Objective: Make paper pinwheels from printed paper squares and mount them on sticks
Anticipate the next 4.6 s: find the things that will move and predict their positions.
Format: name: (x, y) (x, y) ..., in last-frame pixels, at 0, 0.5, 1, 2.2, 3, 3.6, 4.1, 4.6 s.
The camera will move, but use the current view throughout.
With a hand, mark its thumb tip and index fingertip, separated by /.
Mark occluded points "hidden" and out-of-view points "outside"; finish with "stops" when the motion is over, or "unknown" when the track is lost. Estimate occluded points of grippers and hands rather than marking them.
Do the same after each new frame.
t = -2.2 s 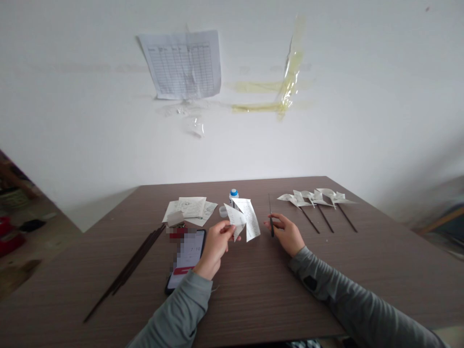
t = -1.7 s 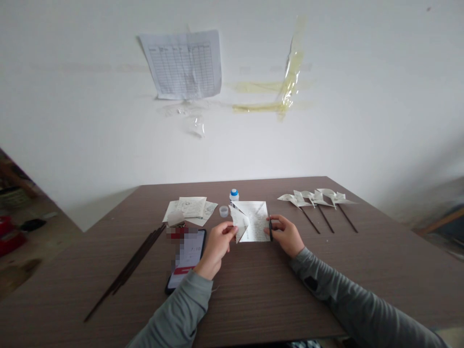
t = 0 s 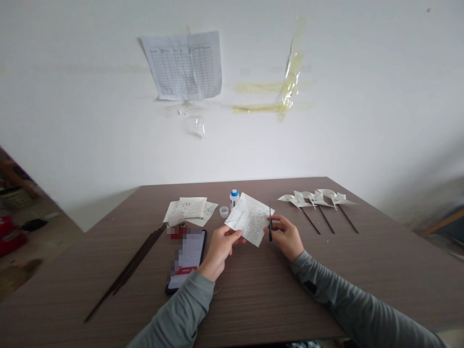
printed paper square with diagonal cuts: (251, 218) (249, 218) (246, 215) (231, 204) (231, 206) (227, 203) stops
black-handled scissors: (270, 224) (268, 224) (268, 224) (260, 239) (257, 242) stops
left hand: (247, 232)/(243, 229) (249, 235)/(247, 229) (247, 232)/(243, 227) (234, 220)/(226, 225) (238, 220)/(225, 227) (235, 218)/(225, 224) stops
right hand: (260, 227)/(267, 220) (257, 225)/(264, 220) (257, 226)/(264, 220) (253, 245)/(253, 243) (250, 250)/(252, 248) (250, 255)/(253, 252) stops

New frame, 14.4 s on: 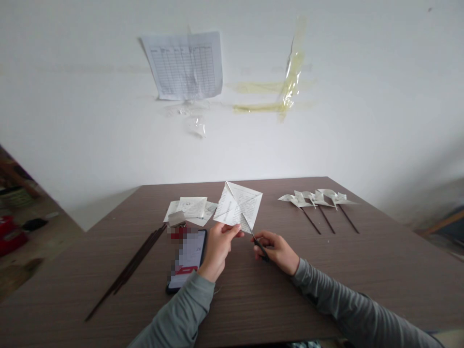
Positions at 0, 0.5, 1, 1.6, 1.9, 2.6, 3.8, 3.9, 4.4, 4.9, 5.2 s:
printed paper square with diagonal cuts: (239, 206) (239, 207) (240, 207) (240, 207) (239, 208) (238, 210) (247, 234) stops
black-handled scissors: (254, 239) (255, 239) (255, 238) (255, 239) (255, 239) (258, 243) (266, 230) (266, 230) (254, 228) (253, 231) (251, 232)
left hand: (246, 222)/(235, 229) (245, 224)/(236, 230) (246, 224)/(236, 230) (247, 225)/(236, 230) (246, 225)/(237, 230) (245, 224)/(235, 229) (234, 246)/(236, 237) (236, 248)/(238, 240) stops
right hand: (244, 249)/(249, 246) (244, 248)/(249, 245) (244, 248)/(247, 245) (244, 247)/(248, 246) (244, 247)/(248, 245) (247, 254)/(253, 251) (261, 237)/(261, 227) (262, 238)/(260, 225) (256, 230)/(252, 230) (268, 232)/(259, 233) (265, 232)/(260, 237)

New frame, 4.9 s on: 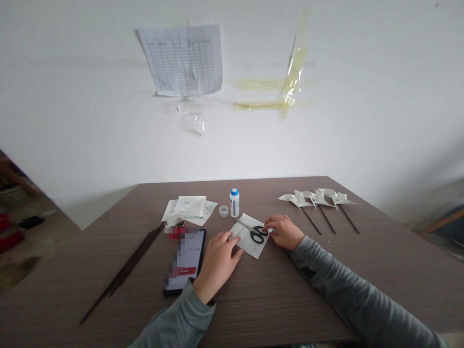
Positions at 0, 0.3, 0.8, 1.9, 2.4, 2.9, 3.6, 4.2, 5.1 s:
black-handled scissors: (254, 232) (252, 233) (245, 236) (226, 232) (219, 221) stops
left hand: (238, 249)/(242, 241) (238, 249)/(242, 240) (241, 251)/(247, 247) (218, 241)/(223, 247) (208, 227)/(212, 231) (209, 226)/(214, 231) (238, 242)/(242, 231) (241, 249)/(243, 234) (228, 243)/(230, 232)
right hand: (269, 233)/(260, 234) (267, 233)/(261, 238) (256, 239)/(252, 242) (259, 239)/(252, 230) (258, 240)/(251, 231) (259, 240)/(252, 230) (258, 243)/(254, 238) (256, 246)/(247, 229) (254, 229)/(245, 214)

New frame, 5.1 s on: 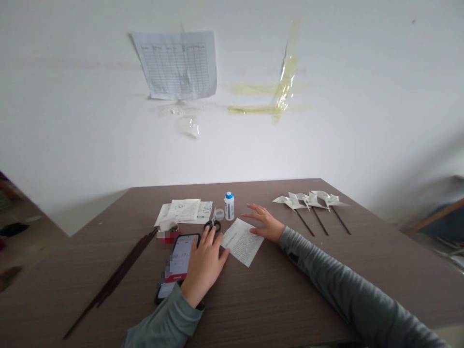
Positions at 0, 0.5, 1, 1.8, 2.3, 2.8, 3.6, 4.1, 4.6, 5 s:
glue bottle with blue top: (229, 206) (230, 206) (241, 208) (258, 210) (264, 215) (260, 218) (253, 222) stops
left hand: (221, 247)/(224, 236) (219, 248)/(222, 238) (218, 247)/(222, 238) (222, 247)/(226, 236) (226, 252)/(231, 242) (228, 251)/(235, 247) stops
right hand: (248, 233)/(238, 218) (241, 221)/(223, 210) unknown

